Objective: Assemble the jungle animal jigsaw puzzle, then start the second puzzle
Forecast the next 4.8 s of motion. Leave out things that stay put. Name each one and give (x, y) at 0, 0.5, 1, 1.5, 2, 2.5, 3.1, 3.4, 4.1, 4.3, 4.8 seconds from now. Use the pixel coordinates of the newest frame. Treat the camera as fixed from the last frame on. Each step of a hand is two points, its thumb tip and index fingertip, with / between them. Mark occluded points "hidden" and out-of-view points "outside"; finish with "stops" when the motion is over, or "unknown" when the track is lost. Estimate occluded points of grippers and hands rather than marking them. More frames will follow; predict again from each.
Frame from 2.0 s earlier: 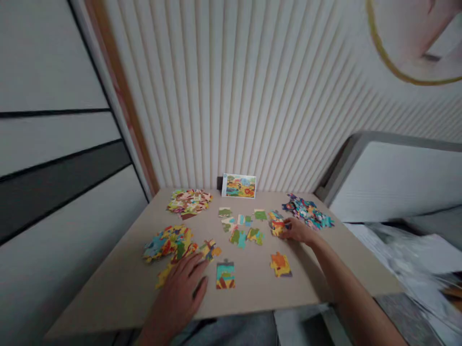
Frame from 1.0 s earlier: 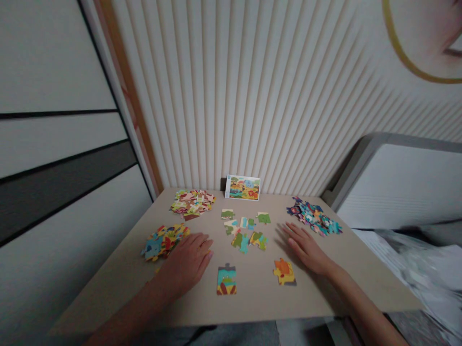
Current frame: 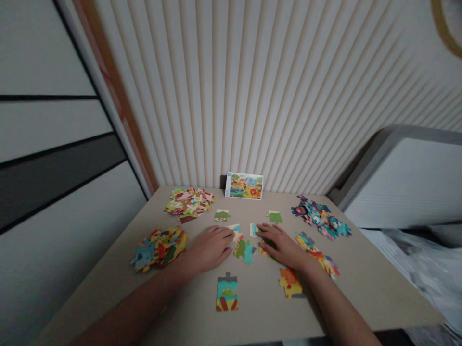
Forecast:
yellow tree-trunk puzzle piece: (200, 264) (200, 264) (200, 264) (200, 264) (200, 264) (200, 264) (200, 264) (200, 264) (197, 263) (199, 262) (220, 228)
cream puzzle piece with green foliage: (235, 233) (241, 241) (242, 247) stops
cream and light-blue puzzle piece: (255, 230) (267, 235) stops
left hand: (232, 250)/(237, 243) (236, 257)/(242, 254) (219, 330)/(238, 307) (217, 335)/(234, 309) (210, 340)/(226, 320) (211, 340)/(225, 319) (212, 336)/(224, 318) (212, 339)/(225, 319) (212, 342)/(226, 320) (213, 341)/(226, 320) (208, 230)/(216, 227)
right hand: (262, 246)/(255, 234) (255, 260)/(246, 247) (300, 314)/(287, 294) (299, 313)/(288, 292) (301, 313)/(294, 298) (280, 309)/(270, 285) (250, 269)/(240, 251) (222, 246)/(218, 229) (202, 275)/(193, 250) (207, 273)/(198, 250) (224, 234)/(224, 225)

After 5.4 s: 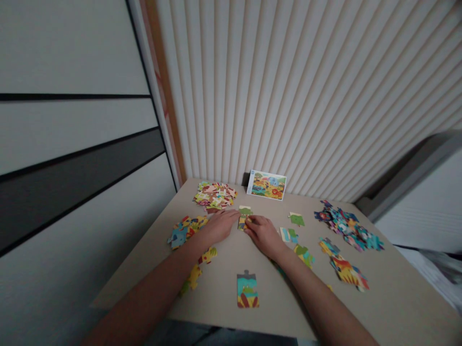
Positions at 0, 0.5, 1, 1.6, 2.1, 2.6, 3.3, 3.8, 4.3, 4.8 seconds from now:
left hand: (229, 222)/(243, 216) (230, 221)/(242, 217) (229, 220)/(241, 216) (230, 221)/(242, 218) (240, 226)/(243, 220) (240, 226)/(243, 222) (224, 205)/(232, 201) (206, 308)/(221, 296) (233, 313)/(249, 302) (232, 308)/(247, 298)
right hand: (246, 230)/(244, 223) (246, 232)/(243, 225) (244, 232)/(244, 225) (245, 231)/(243, 224) (251, 229)/(249, 219) (253, 226)/(251, 219) (256, 312)/(243, 303) (257, 313)/(245, 300) (260, 307)/(250, 294) (259, 307)/(249, 295)

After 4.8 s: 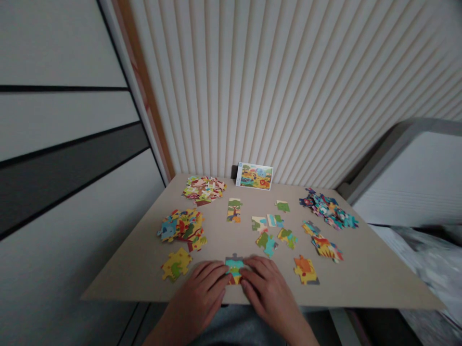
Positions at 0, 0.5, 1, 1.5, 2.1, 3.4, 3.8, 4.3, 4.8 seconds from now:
yellow, blue and gray puzzle piece: (311, 229) (311, 229) (309, 226) (315, 219) (244, 214) (234, 228) stops
left hand: (222, 286)/(236, 277) (218, 289)/(234, 278) (218, 289)/(234, 278) (218, 288)/(234, 278) (231, 229)/(234, 213) (227, 229)/(233, 222) (227, 227)/(235, 222) (227, 227)/(235, 220) (230, 230)/(235, 221)
right hand: (247, 284)/(237, 275) (312, 234)/(311, 227) (311, 232)/(314, 220) (322, 218)/(323, 213) (250, 218)/(253, 220) (245, 234)/(235, 231) (244, 233)/(235, 230) (248, 230)/(241, 229) (254, 275)/(245, 269)

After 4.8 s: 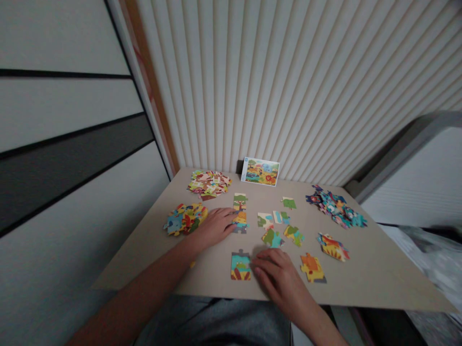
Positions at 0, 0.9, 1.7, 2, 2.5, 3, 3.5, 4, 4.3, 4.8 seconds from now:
teal frog puzzle piece: (241, 266) (240, 241) (239, 243) stops
cream puzzle piece with green foliage: (265, 220) (265, 220) (265, 220) (265, 220) (265, 220) (265, 220) (265, 220) (265, 220) (263, 218) (261, 205)
left hand: (235, 226)/(240, 216) (233, 224)/(239, 216) (239, 230)/(239, 216) (238, 230)/(239, 215) (237, 230)/(239, 216) (236, 229)/(239, 216) (236, 230)/(239, 216) (235, 229)/(239, 215) (235, 216)/(239, 212) (239, 206)/(243, 202)
right hand: (259, 271)/(251, 264) (245, 253)/(240, 241) (244, 253)/(239, 243) (244, 253)/(239, 243) (241, 256)/(239, 245) (242, 254)/(239, 243) (243, 253)/(239, 242) (271, 226)/(267, 217) (269, 223)/(268, 213) (265, 203)/(268, 202)

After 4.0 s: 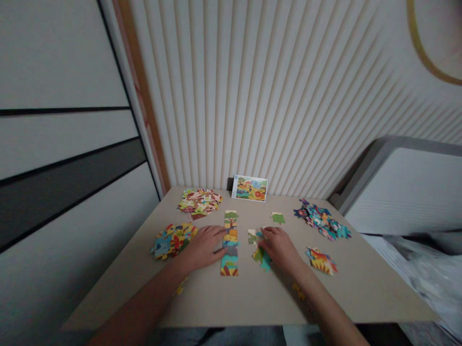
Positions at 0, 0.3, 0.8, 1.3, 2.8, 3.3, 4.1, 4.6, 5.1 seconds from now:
cream puzzle piece with green foliage: (254, 236) (254, 236) (251, 222) (243, 219) stops
green treetop corner puzzle piece: (278, 217) (278, 217) (278, 217) (278, 217) (278, 217) (278, 217) (279, 219) (268, 214) (255, 219)
cream and light-blue puzzle piece: hidden hidden hidden hidden (268, 232) (274, 232) (278, 232) stops
left hand: (226, 249)/(230, 234) (226, 235)/(229, 231) (230, 224)/(234, 220) (233, 225)/(238, 222) stops
right hand: (262, 243)/(258, 234) (260, 241)/(259, 230) (255, 220)/(259, 219) (250, 216)/(250, 214) (274, 237)/(274, 229) (279, 238)/(278, 229) (277, 221)/(281, 217) (272, 210)/(274, 209) (259, 217)/(260, 214)

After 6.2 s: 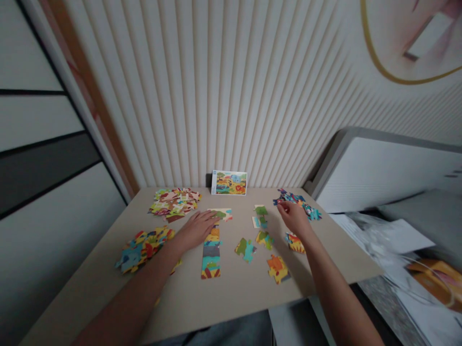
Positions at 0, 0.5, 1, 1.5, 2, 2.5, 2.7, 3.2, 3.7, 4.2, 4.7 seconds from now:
orange tiger-striped puzzle piece: (295, 243) (298, 243) (315, 239) (321, 243) stops
cream, teal and pink puzzle piece: hidden hidden (293, 241) (293, 241) (294, 245) (287, 253) (283, 234) (234, 213) stops
right hand: (279, 208)/(278, 208) (299, 251)/(301, 237) (311, 243)/(313, 235) (298, 251)/(300, 238) (292, 254)/(295, 233) (288, 250)/(287, 246) (285, 231)/(287, 236) (238, 211)/(241, 208) (236, 214)/(238, 208) (265, 212)/(263, 212) (270, 224)/(268, 219)

